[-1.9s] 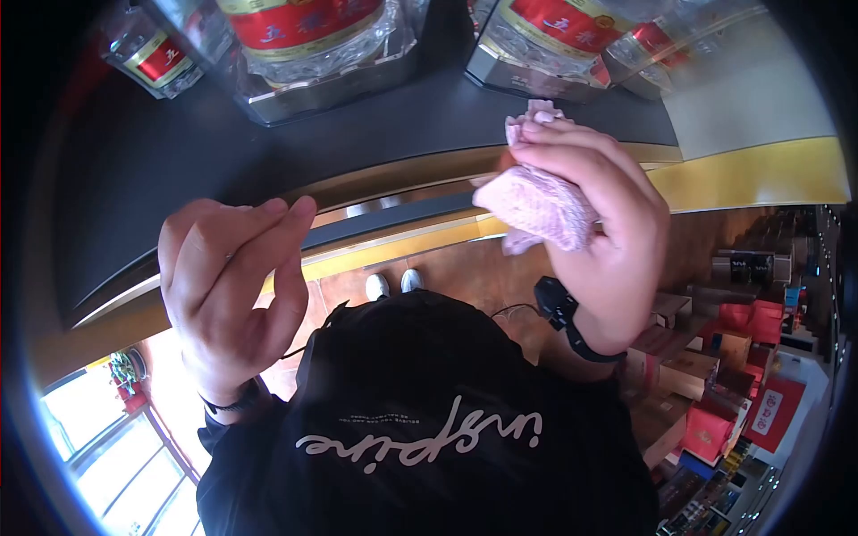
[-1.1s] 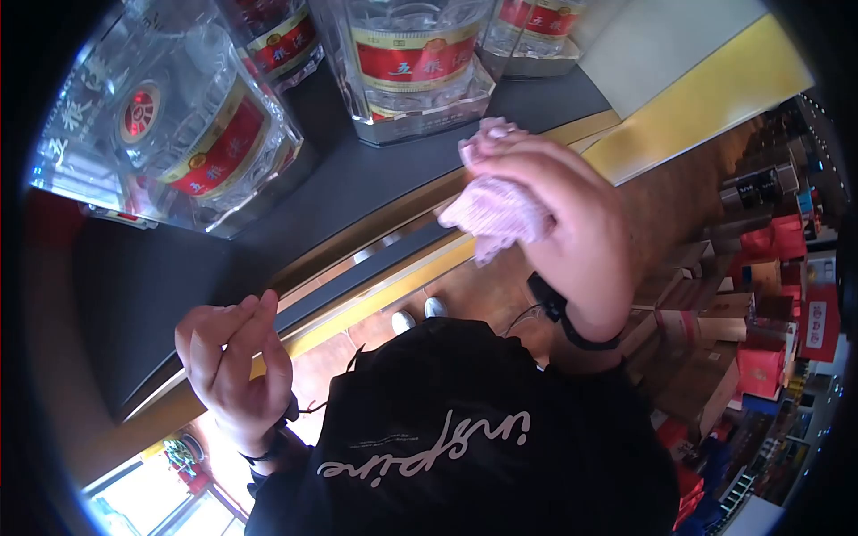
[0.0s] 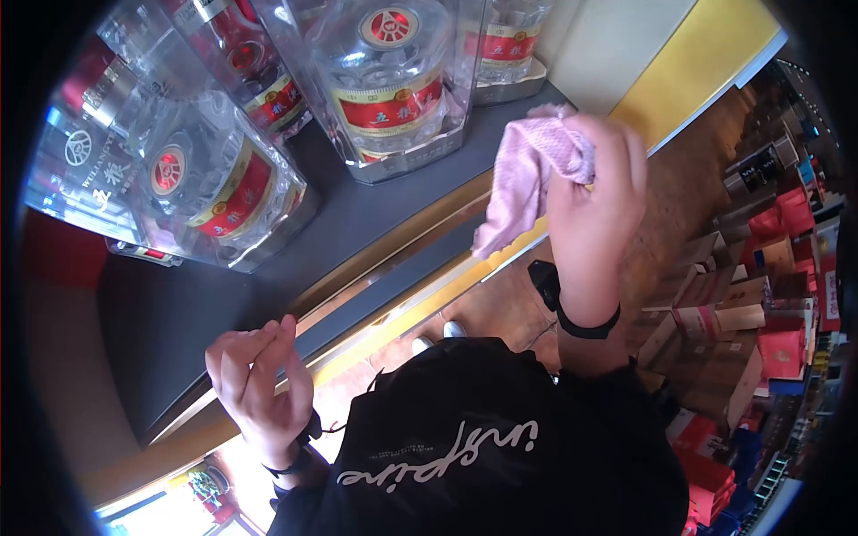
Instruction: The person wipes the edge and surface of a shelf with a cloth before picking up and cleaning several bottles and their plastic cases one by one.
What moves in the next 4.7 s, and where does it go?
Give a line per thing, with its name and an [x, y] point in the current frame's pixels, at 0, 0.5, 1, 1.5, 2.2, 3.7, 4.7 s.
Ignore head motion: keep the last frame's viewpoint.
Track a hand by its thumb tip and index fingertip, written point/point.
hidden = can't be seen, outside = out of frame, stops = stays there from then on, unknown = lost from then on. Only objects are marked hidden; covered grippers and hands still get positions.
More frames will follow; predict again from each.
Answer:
pink cleaning cloth: [530, 165] [516, 161] [494, 159] [517, 151] [564, 135] [548, 134] [492, 156]
right hand: [565, 163]/[568, 115] [538, 194]/[525, 136] [504, 212]/[498, 167] [525, 184]/[525, 151] [573, 146]/[575, 120] [555, 138]/[551, 114] [500, 161]/[486, 137]

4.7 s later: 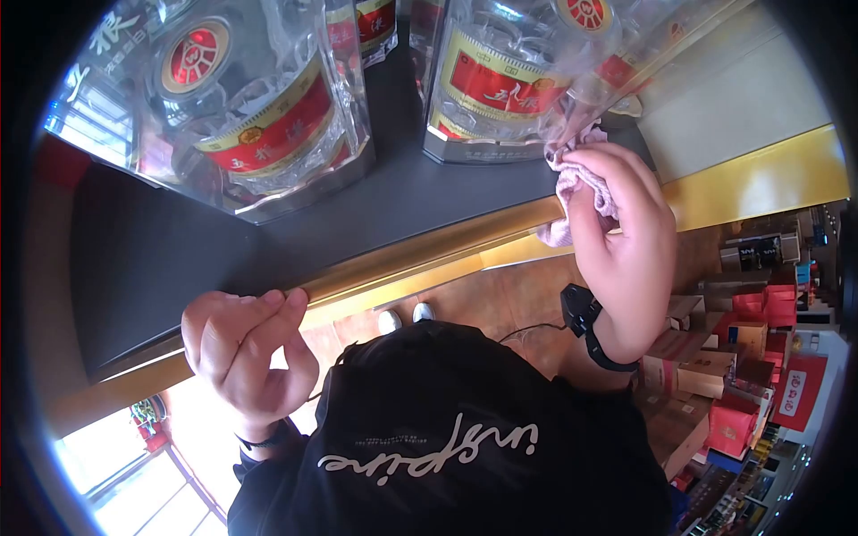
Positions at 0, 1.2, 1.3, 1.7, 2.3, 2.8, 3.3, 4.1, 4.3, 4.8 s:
pink cleaning cloth: [576, 181] [532, 209] [524, 212] [490, 219] [424, 230] [397, 226] [357, 239] [322, 264] [318, 268] [274, 291]
left hand: [278, 322]/[298, 303] [283, 333]/[296, 305] [278, 333]/[294, 311] [277, 333]/[292, 311] [284, 336]/[294, 309] [283, 333]/[293, 309] [281, 329]/[289, 312] [278, 350]/[295, 313] [253, 362]/[256, 319] [214, 380]/[196, 342]
right hand: [581, 189]/[579, 160] [556, 233]/[533, 194] [540, 238]/[514, 199] [519, 252]/[483, 214] [461, 257]/[415, 227] [444, 259]/[393, 233] [408, 267]/[348, 243] [388, 307]/[311, 285] [383, 310]/[314, 288] [345, 327]/[264, 307]

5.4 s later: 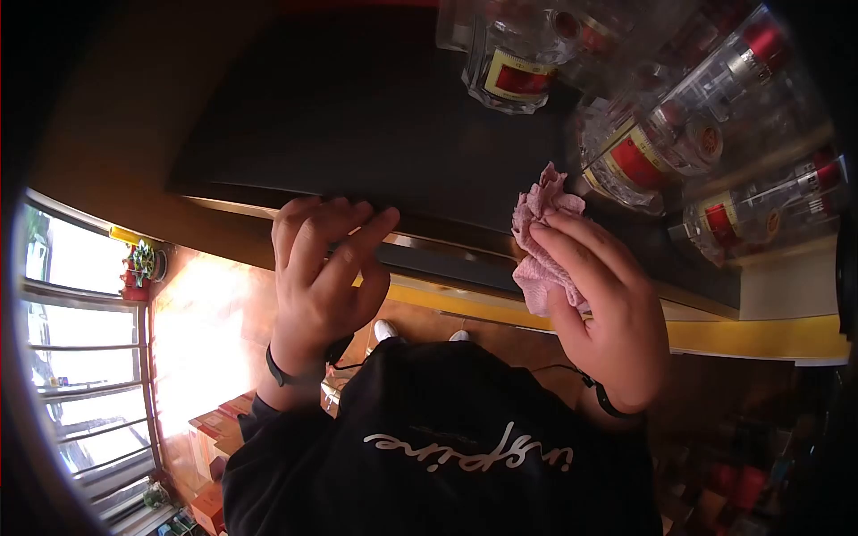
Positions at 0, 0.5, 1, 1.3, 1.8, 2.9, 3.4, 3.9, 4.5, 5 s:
pink cleaning cloth: [542, 239] [521, 244] [497, 284] [392, 289] [273, 304] [350, 193] [290, 184] [175, 176] [174, 166] [172, 160]
left hand: [350, 249]/[387, 213] [338, 254]/[377, 224] [456, 355]/[454, 235] [345, 383]/[349, 289] [254, 343]/[241, 309] [118, 220]/[77, 206] [185, 229]/[168, 195] [210, 235]/[193, 193] [203, 231]/[195, 197] [212, 241]/[193, 194]
right hand: [558, 286]/[540, 228] [550, 277]/[519, 217] [504, 340]/[490, 306] [435, 373]/[401, 362] [353, 328]/[286, 281] [386, 213]/[353, 158] [320, 214]/[272, 150] [191, 180]/[160, 149] [184, 169]/[167, 158] [175, 161]/[167, 155]

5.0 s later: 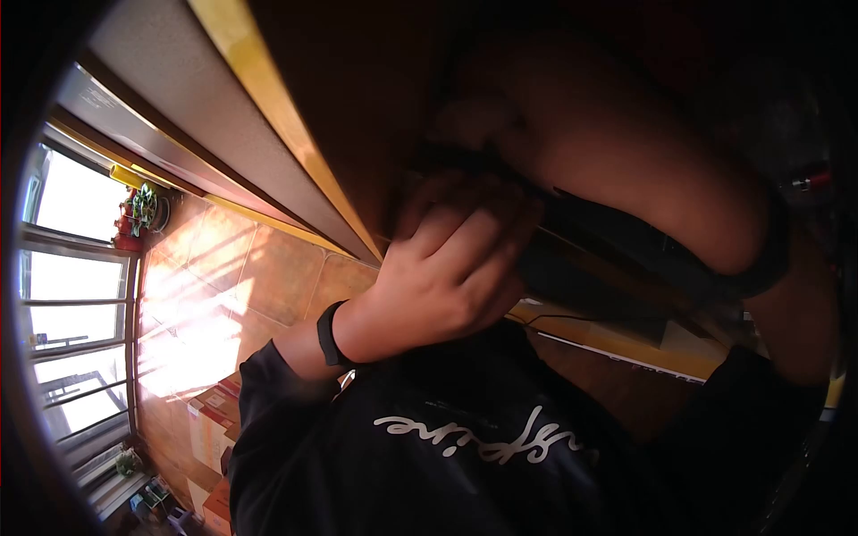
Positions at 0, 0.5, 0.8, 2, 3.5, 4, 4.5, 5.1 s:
pink cleaning cloth: [469, 121] [465, 146] [462, 155] [482, 96] [493, 94] [496, 94] [513, 55] [519, 34]
left hand: [501, 269]/[532, 206] [497, 274]/[525, 218] [492, 259]/[529, 215] [497, 260]/[528, 213] [486, 259]/[528, 213] [495, 254]/[535, 210] [493, 248]/[530, 209] [500, 253]/[529, 206]
right hand: [489, 130]/[450, 104] [496, 160]/[453, 128] [499, 158]/[458, 130] [514, 149]/[502, 148] [506, 81]/[501, 90] [506, 76]/[509, 81] [538, 55]/[534, 63] [521, 36]/[513, 43]

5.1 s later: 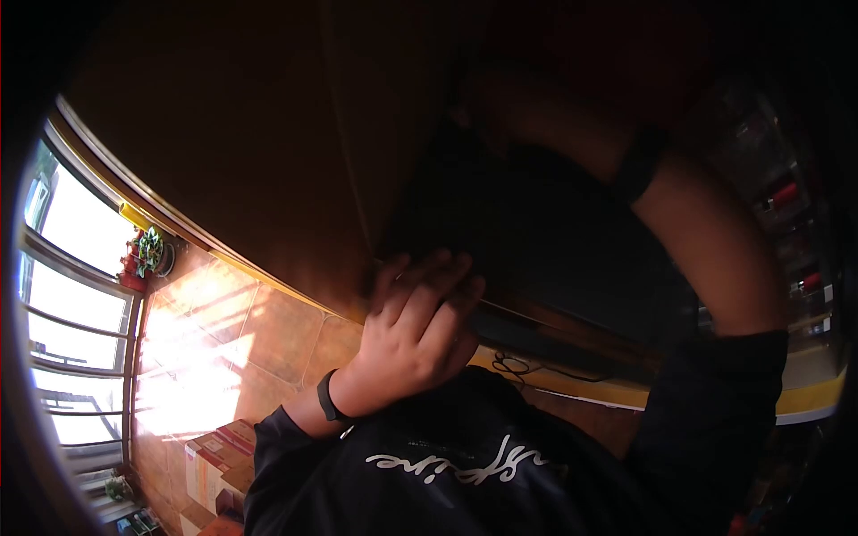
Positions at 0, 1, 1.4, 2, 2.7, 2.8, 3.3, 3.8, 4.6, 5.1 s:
pink cleaning cloth: [469, 121] hidden hidden hidden hidden hidden hidden hidden [548, 126] [549, 132]
left hand: [455, 319]/[474, 279] [517, 500]/[577, 501] [503, 307]/[517, 247] [497, 322]/[524, 252] [476, 292]/[514, 250] [480, 289]/[512, 250] [487, 290]/[508, 255] [485, 287]/[507, 256] [486, 283]/[512, 250] [486, 276]/[512, 246]
right hand: [471, 123]/[465, 129] [488, 122]/[479, 130] [490, 80]/[474, 80] [492, 74]/[466, 65] [522, 100]/[504, 92] [522, 101]/[506, 94] [524, 105]/[519, 102] [535, 107]/[539, 105] [543, 110]/[547, 106] [547, 110]/[549, 106]

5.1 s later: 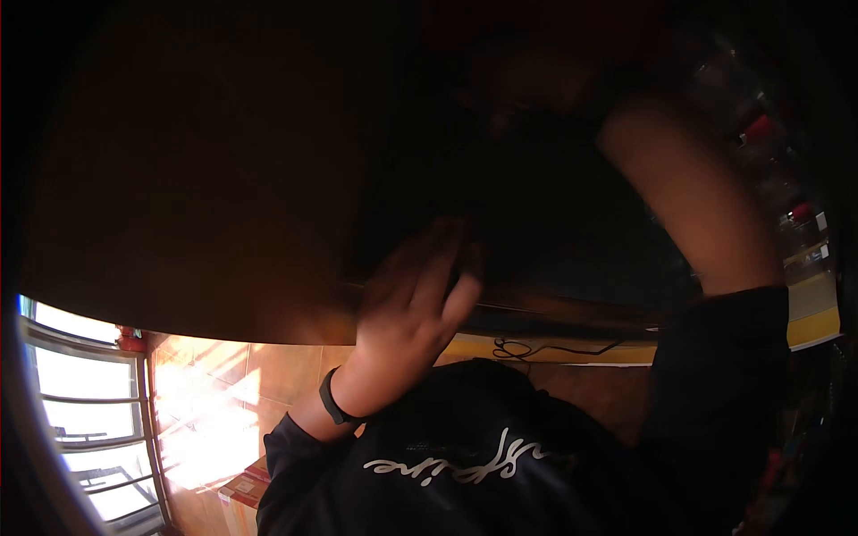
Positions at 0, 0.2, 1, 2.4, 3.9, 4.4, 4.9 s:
pink cleaning cloth: [493, 114] [488, 108] [498, 106] [485, 139] [619, 267] [658, 262] [664, 250]
left hand: [450, 282]/[470, 245] [446, 279]/[467, 239] [450, 281]/[468, 242] [437, 272]/[465, 245] [445, 264]/[460, 242] [424, 268]/[458, 237] [415, 270]/[456, 239]
right hand: [487, 92]/[489, 86] [485, 93]/[487, 87] [509, 115]/[492, 96] [497, 161]/[475, 123] [633, 304]/[630, 276] [666, 278]/[668, 254] [674, 259]/[670, 240]

